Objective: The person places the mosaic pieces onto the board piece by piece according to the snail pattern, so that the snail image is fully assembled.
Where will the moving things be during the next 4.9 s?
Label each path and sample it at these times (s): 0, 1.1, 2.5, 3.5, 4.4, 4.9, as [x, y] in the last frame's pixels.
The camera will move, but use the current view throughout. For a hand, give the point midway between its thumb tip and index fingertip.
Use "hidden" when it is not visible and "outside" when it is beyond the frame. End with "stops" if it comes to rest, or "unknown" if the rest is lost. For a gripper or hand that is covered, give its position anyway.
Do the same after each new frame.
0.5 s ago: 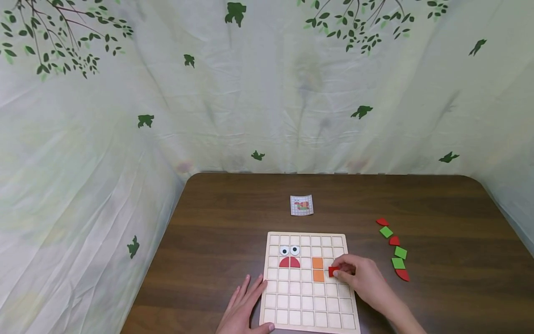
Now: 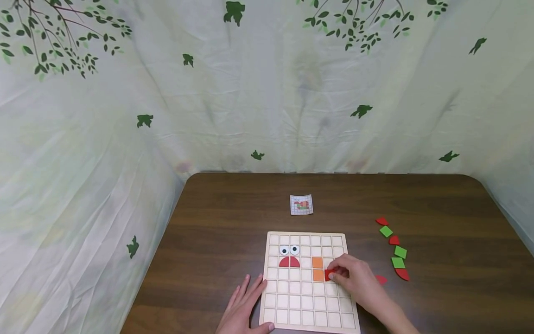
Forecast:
green square tile: [385, 231] [385, 231] [366, 251] [340, 264] [319, 289] [318, 289]
right hand: [321, 276] [369, 254] [354, 251] [330, 262] [311, 287] [310, 286]

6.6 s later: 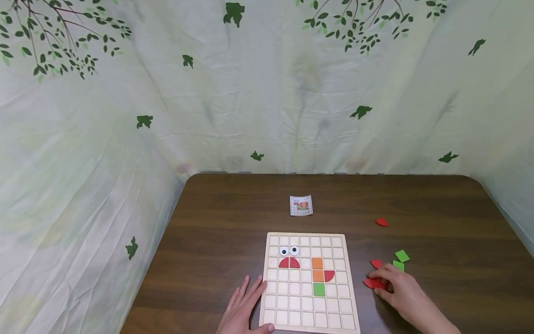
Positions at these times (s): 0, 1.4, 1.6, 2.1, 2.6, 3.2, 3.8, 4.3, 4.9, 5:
red quarter-circle tile: [370, 283] [330, 277] [319, 278] [296, 285] stops
right hand: [362, 286] [320, 281] [309, 281] [289, 286] [285, 287] [289, 284] [318, 279] [360, 265] [389, 260] [389, 260]

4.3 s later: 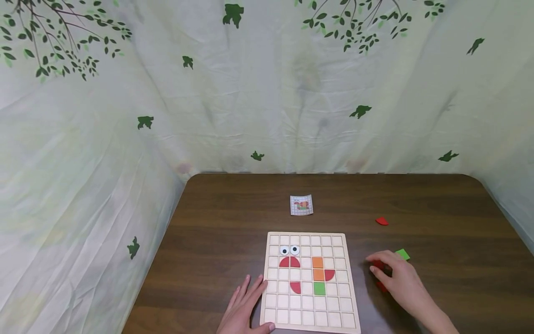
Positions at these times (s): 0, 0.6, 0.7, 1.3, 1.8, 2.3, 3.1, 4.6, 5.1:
green square tile: [403, 254] [403, 257] [402, 257] [398, 256] [385, 254] [350, 256] [307, 265] [295, 274] [295, 275]
right hand: [360, 264] [389, 259] [389, 259] [384, 255] [371, 252] [341, 259] [300, 266] [290, 273] [312, 274]

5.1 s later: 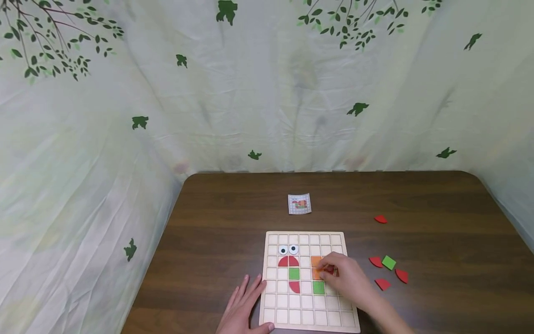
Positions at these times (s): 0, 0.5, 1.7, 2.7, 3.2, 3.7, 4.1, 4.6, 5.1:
green square tile: [389, 263] hidden [387, 262] [339, 270] [310, 280] [305, 283] [306, 288] stops
right hand: [311, 273] [352, 265] [375, 264] [331, 268] [302, 279] [296, 282] [297, 285] [301, 282] [337, 262]

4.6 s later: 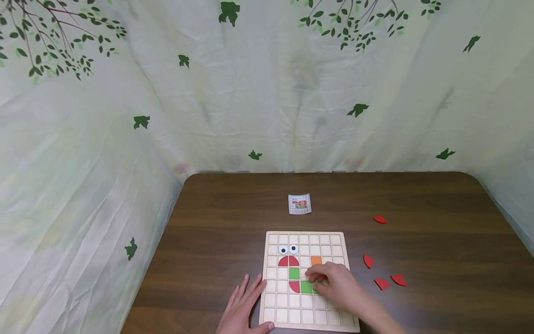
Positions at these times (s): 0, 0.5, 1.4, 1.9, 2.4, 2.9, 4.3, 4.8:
red quarter-circle tile: [368, 262] [368, 260] [367, 258] [365, 260] [350, 257] [323, 263] [305, 272] [306, 273]
right hand: [301, 281] [337, 261] [353, 258] [354, 263] [338, 258] [313, 265] [297, 272] [297, 270]

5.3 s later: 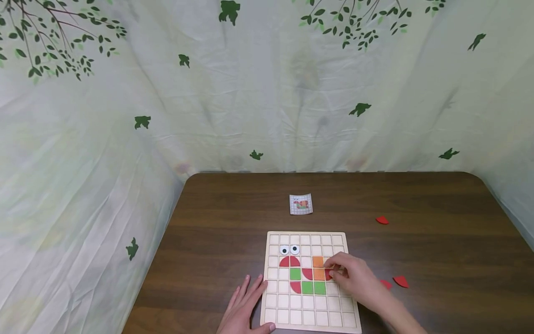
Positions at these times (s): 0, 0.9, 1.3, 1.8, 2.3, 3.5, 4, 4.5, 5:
red quarter-circle tile: [386, 284] [384, 281] [381, 278] [384, 278] [362, 260] [328, 262] stops
right hand: [320, 272] [366, 281] [367, 279] [368, 281] [346, 264] [318, 263] [324, 265] [361, 271] [389, 283]

